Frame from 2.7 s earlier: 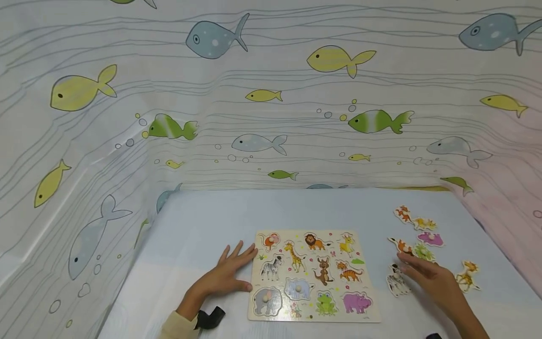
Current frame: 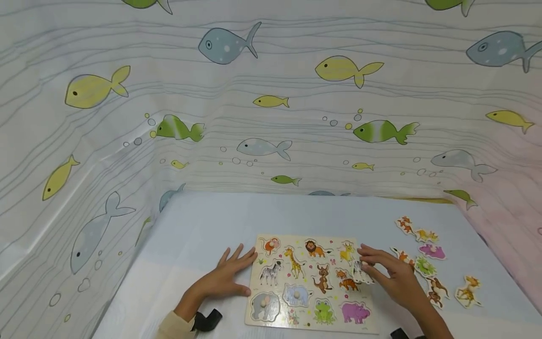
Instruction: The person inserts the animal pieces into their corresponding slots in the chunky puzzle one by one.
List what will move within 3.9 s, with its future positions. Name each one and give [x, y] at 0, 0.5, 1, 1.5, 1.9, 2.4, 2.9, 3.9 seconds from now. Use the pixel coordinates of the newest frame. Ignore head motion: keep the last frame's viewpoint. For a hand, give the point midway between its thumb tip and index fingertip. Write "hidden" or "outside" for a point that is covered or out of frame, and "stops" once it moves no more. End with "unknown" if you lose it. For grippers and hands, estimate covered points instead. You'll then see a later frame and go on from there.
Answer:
zebra puzzle piece: [362, 271] [320, 263] [284, 266] [272, 271] stops
right hand: [358, 266] [317, 258] [282, 260] [269, 261] [266, 265] [263, 267] [262, 269] [269, 267]

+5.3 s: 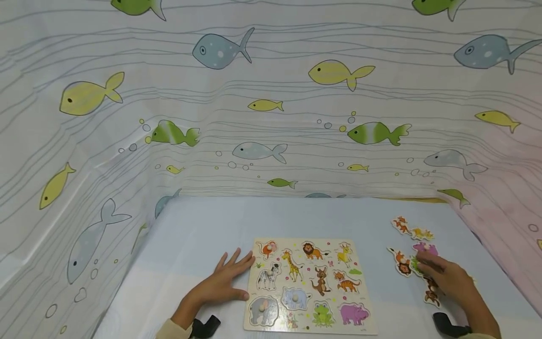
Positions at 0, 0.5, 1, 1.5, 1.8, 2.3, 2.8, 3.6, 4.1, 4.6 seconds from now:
green frog puzzle piece: [417, 266] [417, 262] [414, 256] [389, 269] [375, 271] [349, 281] [326, 302] [320, 312] stops
right hand: [414, 259] [414, 259] [406, 255] [386, 269] [371, 270] [345, 284] [319, 301] [308, 302] stops

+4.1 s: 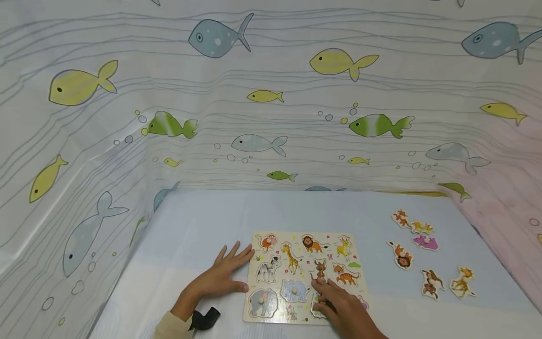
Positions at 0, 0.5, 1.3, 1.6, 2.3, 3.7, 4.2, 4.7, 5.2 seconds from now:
orange tiger puzzle piece: [401, 219] [401, 219] [401, 219] [401, 219] [401, 219] [398, 218] [385, 218] [354, 259] [344, 272]
right hand: [307, 296] [307, 298] [310, 302] [354, 257] [404, 214] [398, 217] [382, 219] [353, 262] [341, 274]

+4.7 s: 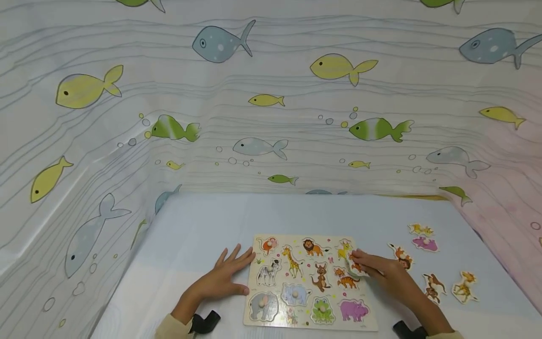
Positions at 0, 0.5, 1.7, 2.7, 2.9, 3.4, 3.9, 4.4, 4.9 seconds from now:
orange tiger puzzle piece: [355, 262] [345, 275] [344, 278] stops
lion puzzle piece: [401, 256] [401, 256] [401, 256] [401, 256] [401, 256] [401, 259] [394, 259] [376, 255] [348, 248]
right hand: [354, 265] [342, 277] [337, 280] [395, 254] [392, 256] [393, 256] [388, 257] [371, 253] [340, 250]

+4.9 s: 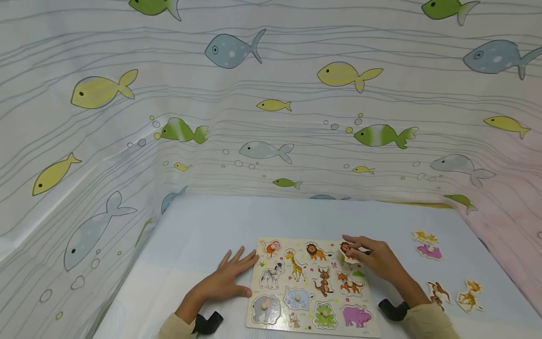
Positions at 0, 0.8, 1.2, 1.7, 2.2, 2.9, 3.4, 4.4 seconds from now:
lion puzzle piece: [352, 251] [318, 249] [315, 248] [315, 250] stops
right hand: [344, 253] [314, 245] [308, 250] [305, 246] [307, 248] [341, 239] [428, 243] [419, 246]

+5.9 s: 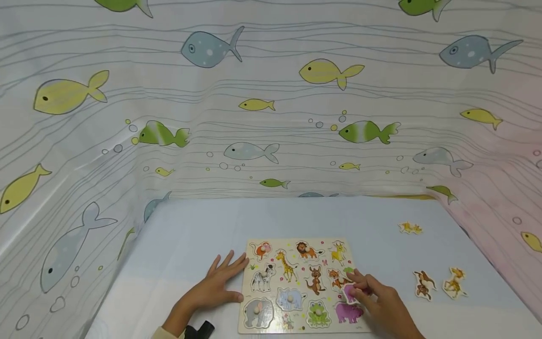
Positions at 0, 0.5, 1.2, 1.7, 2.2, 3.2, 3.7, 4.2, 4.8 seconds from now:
purple hippo puzzle piece: [351, 293] [342, 312] stops
right hand: [348, 293] [335, 301] [333, 306] [333, 306] [332, 305] [334, 316] [330, 306] [333, 304] [336, 312]

